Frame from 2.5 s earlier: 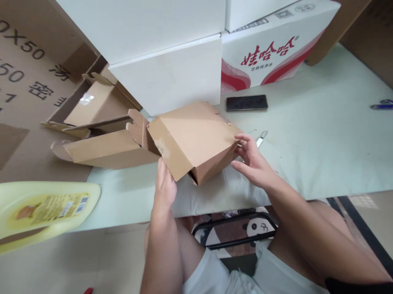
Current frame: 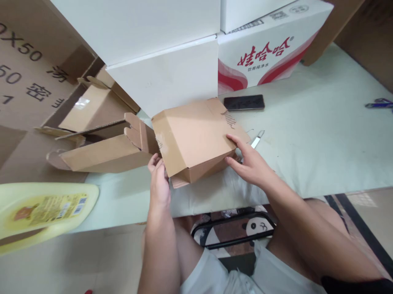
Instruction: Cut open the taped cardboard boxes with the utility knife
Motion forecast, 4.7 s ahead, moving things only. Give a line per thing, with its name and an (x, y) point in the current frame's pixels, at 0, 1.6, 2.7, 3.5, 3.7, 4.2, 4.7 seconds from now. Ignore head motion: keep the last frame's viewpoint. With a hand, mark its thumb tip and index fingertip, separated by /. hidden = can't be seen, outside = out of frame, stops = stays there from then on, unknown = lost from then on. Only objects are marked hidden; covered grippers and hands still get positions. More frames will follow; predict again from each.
left hand: (162, 159)/(158, 154) (170, 163)/(174, 161) (170, 163)/(175, 160) unknown

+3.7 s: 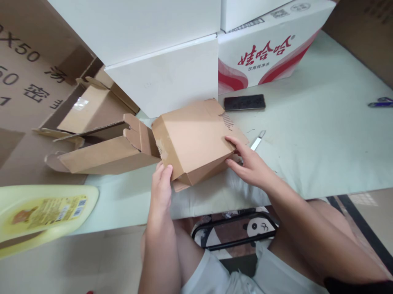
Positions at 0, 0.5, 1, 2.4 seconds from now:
right hand: (227, 160)/(223, 138) (227, 160)/(223, 138) (227, 160)/(223, 138) (227, 157)/(233, 132)

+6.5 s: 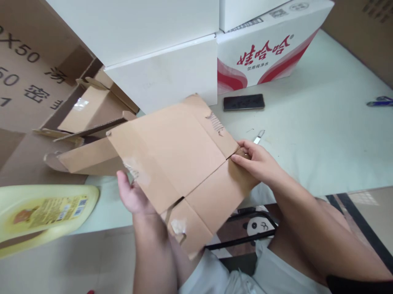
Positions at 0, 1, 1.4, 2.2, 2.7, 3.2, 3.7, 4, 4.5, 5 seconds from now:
brown cardboard box with torn flap: (183, 167) (207, 160) (205, 163) (202, 124) outside (319, 49) stops
narrow brown taped cardboard box: (91, 152) (91, 152) (91, 152) (91, 152) (91, 152) (91, 152) (87, 167) (125, 169) (172, 175) (182, 167)
left hand: (121, 168)/(142, 157) (195, 158)/(190, 155) (195, 164)/(187, 158) (187, 161)/(181, 155) (155, 171)/(163, 172) (112, 185)/(126, 186) (60, 205)/(80, 207) (56, 216)/(63, 218) (123, 188)/(142, 170) (142, 175)/(154, 169)
right hand: (229, 157)/(230, 149) (241, 154)/(243, 158) (241, 158)/(242, 162) (262, 168)/(251, 163) outside (255, 125)/(263, 121) (131, 150)/(116, 144) (172, 143)/(153, 143) (231, 158)/(223, 160) (216, 164)/(209, 150)

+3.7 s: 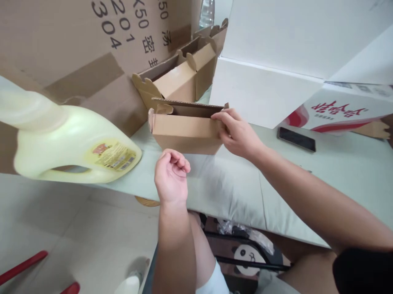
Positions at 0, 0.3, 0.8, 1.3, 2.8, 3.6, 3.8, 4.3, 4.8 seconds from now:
narrow brown taped cardboard box: (186, 128) (226, 146) (273, 174) (262, 170) (263, 169) (265, 169) (267, 175) (267, 173) (261, 169)
left hand: (169, 152)/(175, 161) (162, 160)/(162, 165) (249, 165)/(249, 156) (250, 160)/(244, 158) (249, 155)/(244, 154) (249, 165)/(238, 142) (263, 193)/(246, 168) (265, 178)/(259, 174) (251, 164)/(245, 163)
right hand: (222, 132)/(212, 120) (275, 145)/(261, 137) (329, 182)/(330, 180) (312, 181)/(310, 166) (321, 176)/(317, 165) (339, 189)/(312, 171) (313, 179)/(314, 160) (312, 174)/(306, 160) (322, 168)/(286, 156)

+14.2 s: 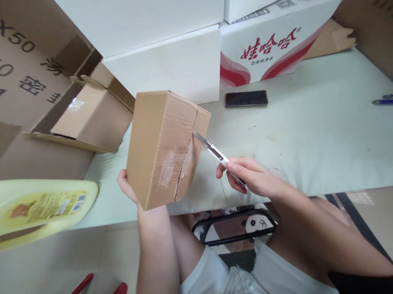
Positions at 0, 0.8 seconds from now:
narrow brown taped cardboard box: (167, 149) (151, 154)
white utility knife: (219, 157) (196, 185)
left hand: (125, 168)/(132, 173) (115, 177)/(125, 181)
right hand: (221, 161)/(219, 180) (199, 197)/(214, 206)

